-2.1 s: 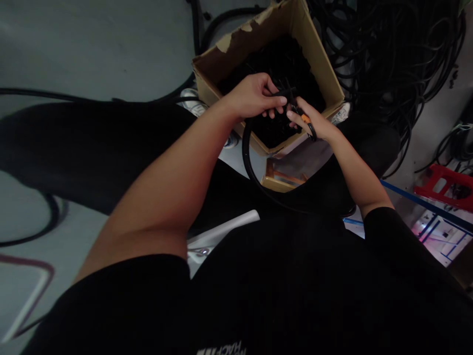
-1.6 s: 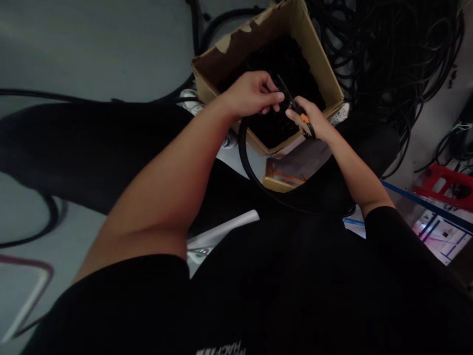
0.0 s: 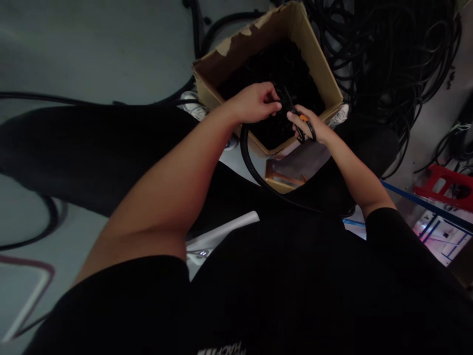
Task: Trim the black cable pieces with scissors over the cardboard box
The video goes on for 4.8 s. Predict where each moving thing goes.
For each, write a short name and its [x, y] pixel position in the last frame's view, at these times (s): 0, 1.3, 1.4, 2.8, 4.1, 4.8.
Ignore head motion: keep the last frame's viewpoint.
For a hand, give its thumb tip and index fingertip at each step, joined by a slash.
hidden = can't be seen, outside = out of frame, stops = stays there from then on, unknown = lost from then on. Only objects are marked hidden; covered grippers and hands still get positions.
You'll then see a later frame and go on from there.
long black cable: [246, 158] [245, 158] [249, 158] [258, 156] [254, 153] [254, 157]
left hand: [287, 108]/[275, 103] [271, 101]/[271, 94] [274, 102]/[274, 94] [292, 104]/[275, 94] [286, 80]/[270, 83] [292, 95]/[275, 93]
right hand: [278, 108]/[288, 119] [280, 117]/[285, 119] [280, 115]/[284, 122] [272, 107]/[284, 115] [279, 95]/[284, 107] [273, 109]/[278, 111]

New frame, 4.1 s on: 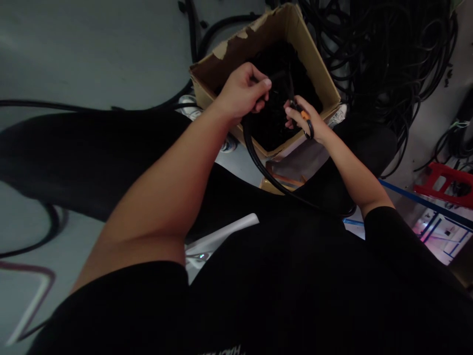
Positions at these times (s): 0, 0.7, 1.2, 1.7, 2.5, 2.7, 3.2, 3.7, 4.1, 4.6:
black and orange scissors: [296, 105] [292, 111] [292, 111] [290, 111] [303, 98] [305, 97] [297, 109] [303, 99] [304, 103] [301, 104]
long black cable: [253, 155] [252, 159] [250, 159] [239, 158] [254, 162] [257, 158] [256, 156] [256, 156] [253, 157] [249, 155]
left hand: [283, 82]/[267, 85] [290, 96]/[273, 94] [290, 99]/[273, 100] [283, 97]/[274, 107] [292, 113]/[278, 104] [282, 93]/[272, 90] [284, 88]/[269, 88] [283, 92]/[272, 92] [282, 98]/[270, 96] [277, 93]/[266, 94]
right hand: [276, 96]/[282, 109] [270, 111]/[275, 112] [270, 111]/[277, 115] [267, 115]/[281, 115] [280, 88]/[285, 103] [285, 89]/[286, 102] [275, 105]/[284, 111] [281, 92]/[289, 103] [275, 106]/[285, 108] [284, 95]/[298, 110]

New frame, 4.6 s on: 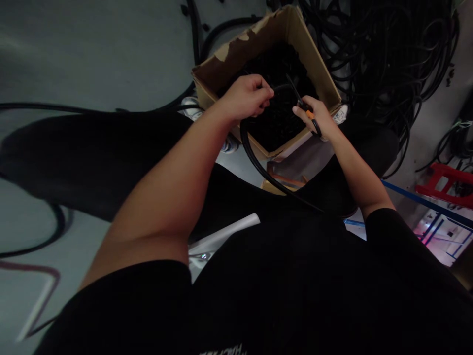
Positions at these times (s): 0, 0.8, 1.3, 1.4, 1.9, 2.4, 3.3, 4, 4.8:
long black cable: [251, 156] [249, 156] [256, 160] [255, 160] [255, 160] [254, 160] [255, 160] [252, 160] [261, 162]
left hand: [279, 94]/[268, 95] [271, 94]/[268, 96] [295, 101]/[275, 101] [294, 103]/[273, 100] [288, 104]/[273, 102] [285, 110]/[274, 104] [286, 104]/[274, 101] [283, 103]/[276, 107] [295, 105]/[282, 107]
right hand: [285, 96]/[299, 111] [284, 101]/[299, 110] [279, 115]/[284, 114] [279, 113]/[285, 113] [279, 112]/[284, 113] [276, 113]/[287, 115] [272, 109]/[284, 115] [275, 116]/[285, 116] [282, 102]/[284, 108]

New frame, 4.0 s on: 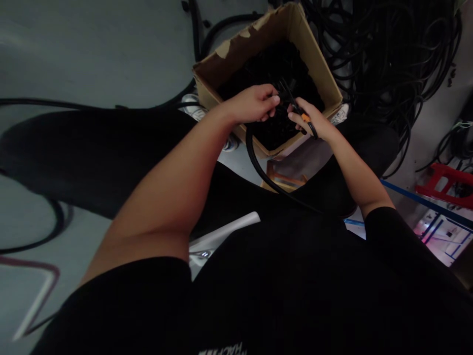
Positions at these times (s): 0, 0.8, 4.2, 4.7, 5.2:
black and orange scissors: [298, 109] [299, 101] [290, 108] [306, 103] [295, 119]
long black cable: [253, 159] [261, 161] [218, 137] [236, 148] [232, 162]
left hand: [284, 101]/[277, 106] [296, 104]/[283, 106] [227, 56]/[215, 82] [278, 83]/[270, 82] [275, 111]/[274, 102]
right hand: [276, 114]/[286, 115] [284, 100]/[285, 107] [268, 116]/[274, 101] [283, 108]/[287, 101] [280, 127]/[284, 119]

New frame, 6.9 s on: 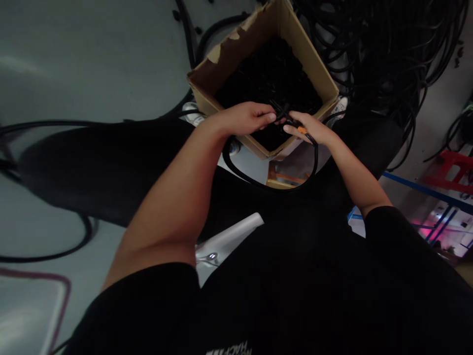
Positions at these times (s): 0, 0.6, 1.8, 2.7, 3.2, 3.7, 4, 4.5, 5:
black and orange scissors: [293, 121] [293, 118] [287, 108] [287, 111] [289, 113] [291, 118] [293, 121] [295, 119] [296, 117]
long black cable: [231, 168] [240, 163] [238, 161] [235, 159] [231, 159] stops
left hand: [280, 117]/[273, 126] [281, 100]/[273, 101] [273, 95]/[260, 92] [265, 99]/[261, 99] [263, 103]/[261, 104] [268, 109]/[262, 110] [272, 112]/[268, 115] [276, 112]/[270, 117] [275, 104]/[267, 111]
right hand: [275, 127]/[281, 128] [275, 127]/[283, 119] [273, 105]/[291, 115] [268, 107]/[295, 113] [270, 111]/[296, 114] unknown

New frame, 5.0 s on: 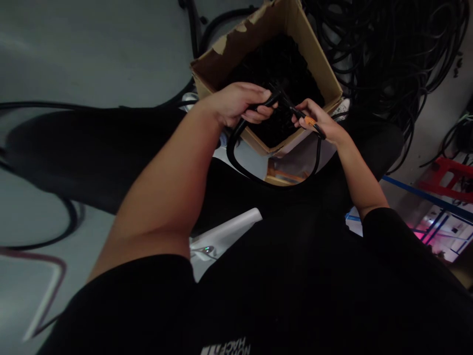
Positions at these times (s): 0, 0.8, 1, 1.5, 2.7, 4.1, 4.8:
long black cable: [231, 155] [227, 156] [228, 157] [233, 161] [245, 158] [228, 153] [233, 155]
left hand: [280, 100]/[272, 107] [282, 111]/[274, 116] [284, 112]/[274, 118] [286, 105]/[275, 113] [290, 99]/[267, 97] [279, 114]/[267, 110] [276, 112]/[269, 107]

